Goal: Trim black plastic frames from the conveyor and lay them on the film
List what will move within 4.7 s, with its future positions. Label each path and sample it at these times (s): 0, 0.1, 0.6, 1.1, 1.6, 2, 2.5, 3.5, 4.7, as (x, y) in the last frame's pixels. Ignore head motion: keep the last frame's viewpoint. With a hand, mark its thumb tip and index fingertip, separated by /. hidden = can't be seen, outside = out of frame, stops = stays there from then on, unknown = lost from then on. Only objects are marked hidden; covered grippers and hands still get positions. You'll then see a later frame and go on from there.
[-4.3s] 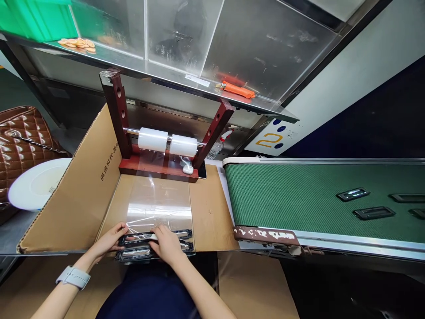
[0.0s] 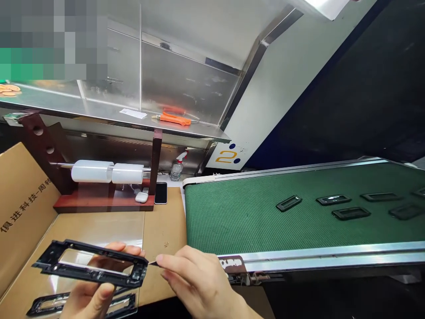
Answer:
black plastic frame: (92, 263) (101, 260) (138, 245) (170, 231) (166, 228) (164, 232) (166, 235) (148, 236) (122, 253)
white craft knife: (163, 265) (170, 262) (202, 247) (226, 246) (240, 241) (240, 246) (238, 243) (189, 268) (191, 227)
left hand: (108, 272)/(118, 248) (117, 268)/(125, 246) (160, 251)/(152, 234) (191, 239)/(176, 224) (186, 232)/(175, 221) (186, 236)/(175, 222) (190, 240)/(174, 225) (150, 240)/(156, 234) (122, 255)/(132, 250)
right hand: (167, 273)/(156, 259) (174, 269)/(163, 257) (206, 252)/(195, 242) (218, 248)/(207, 240) (227, 250)/(209, 232) (224, 250)/(209, 233) (224, 251)/(210, 234) (165, 275)/(155, 253) (184, 219)/(179, 219)

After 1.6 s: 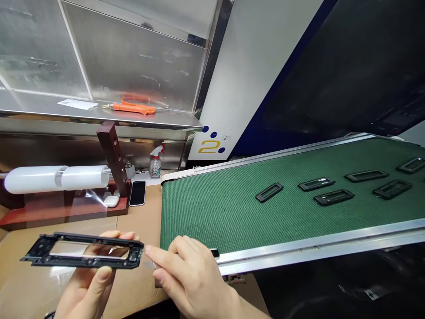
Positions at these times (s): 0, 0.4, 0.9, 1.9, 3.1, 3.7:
black plastic frame: (83, 251) (81, 256) (81, 261) (85, 256) (50, 281) (67, 301)
white craft knife: (183, 255) (182, 262) (181, 259) (120, 297) (147, 234) (131, 272)
left hand: (109, 253)/(112, 235) (113, 256)/(112, 237) (113, 264)/(111, 240) (86, 260)/(95, 251) (47, 284)/(64, 275) (49, 270)/(73, 273)
right hand: (158, 274)/(147, 248) (155, 274)/(146, 249) (155, 275)/(148, 249) (79, 314)/(76, 283) (137, 227)/(138, 225) (105, 281)/(103, 266)

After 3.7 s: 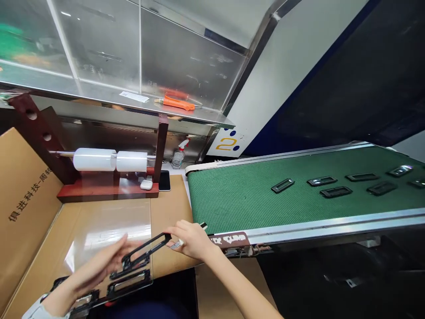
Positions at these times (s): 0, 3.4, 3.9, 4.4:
black plastic frame: (141, 254) hidden (157, 255) (157, 255)
black plastic frame: (283, 185) (153, 165) (132, 222) (123, 239)
white craft knife: (188, 237) (213, 175) (192, 224) (188, 236)
right hand: (168, 242)/(164, 231) (188, 165)/(189, 145) (166, 225)/(163, 203) (162, 244)/(162, 218)

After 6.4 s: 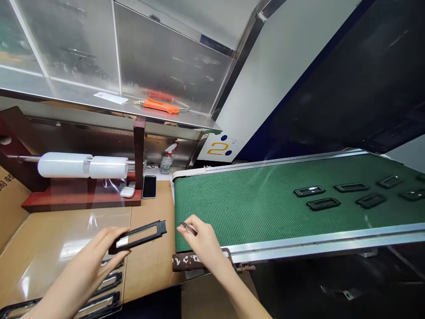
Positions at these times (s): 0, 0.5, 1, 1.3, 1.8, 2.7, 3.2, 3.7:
black plastic frame: (137, 237) (136, 251) (125, 275) (111, 279) (77, 280) (58, 263) (53, 283) (45, 281)
white craft knife: (190, 229) (195, 240) (183, 268) (174, 273) (160, 228) (160, 234) stops
left hand: (126, 252)/(129, 230) (122, 267)/(129, 240) (107, 293)/(117, 263) (93, 299)/(102, 266) (45, 303)/(62, 268) (6, 257)/(17, 242) (36, 263)/(39, 268) (35, 262)/(42, 266)
right hand: (181, 228)/(181, 228) (175, 244)/(175, 220) (152, 287)/(154, 259) (141, 289)/(143, 262) (146, 222)/(155, 217) (60, 287)/(69, 282) (67, 288)/(68, 274) (62, 284)/(64, 270)

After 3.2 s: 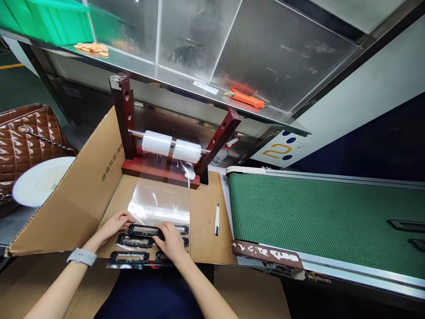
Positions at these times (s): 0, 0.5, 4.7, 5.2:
black plastic frame: (418, 245) hidden (174, 241) (174, 223)
white craft knife: (217, 219) (217, 219) (217, 219) (216, 210)
right hand: (155, 237)/(155, 228) (149, 233)/(150, 224) (219, 256)/(206, 262) (221, 213)/(217, 205)

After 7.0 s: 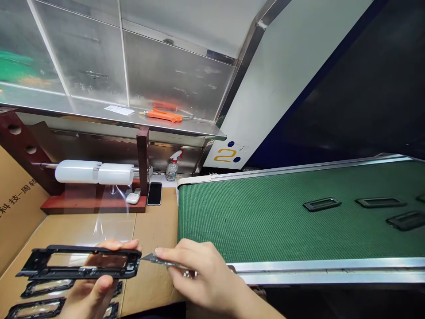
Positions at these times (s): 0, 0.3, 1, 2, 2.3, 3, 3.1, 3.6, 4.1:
black plastic frame: (81, 262) (87, 251) (85, 256) (108, 250) (84, 254) (75, 260) (59, 268) (2, 318) (81, 268)
white craft knife: (174, 264) (177, 259) (185, 258) (163, 294) (179, 249) (141, 249) (135, 249) (107, 250) (107, 250)
left hand: (108, 268)/(112, 246) (114, 255)/(116, 236) (118, 257)/(116, 236) (111, 249)/(125, 238) (104, 255)/(112, 238) (57, 275)/(75, 245) (36, 286)/(57, 250) outside/(9, 289) (59, 262)/(72, 240)
right hand: (171, 267)/(155, 255) (174, 263)/(157, 251) (173, 267)/(155, 254) (157, 304)/(146, 262) (161, 250)/(160, 233) (89, 274)/(92, 246) (79, 280)/(82, 254) outside/(25, 296) (87, 289)/(96, 280)

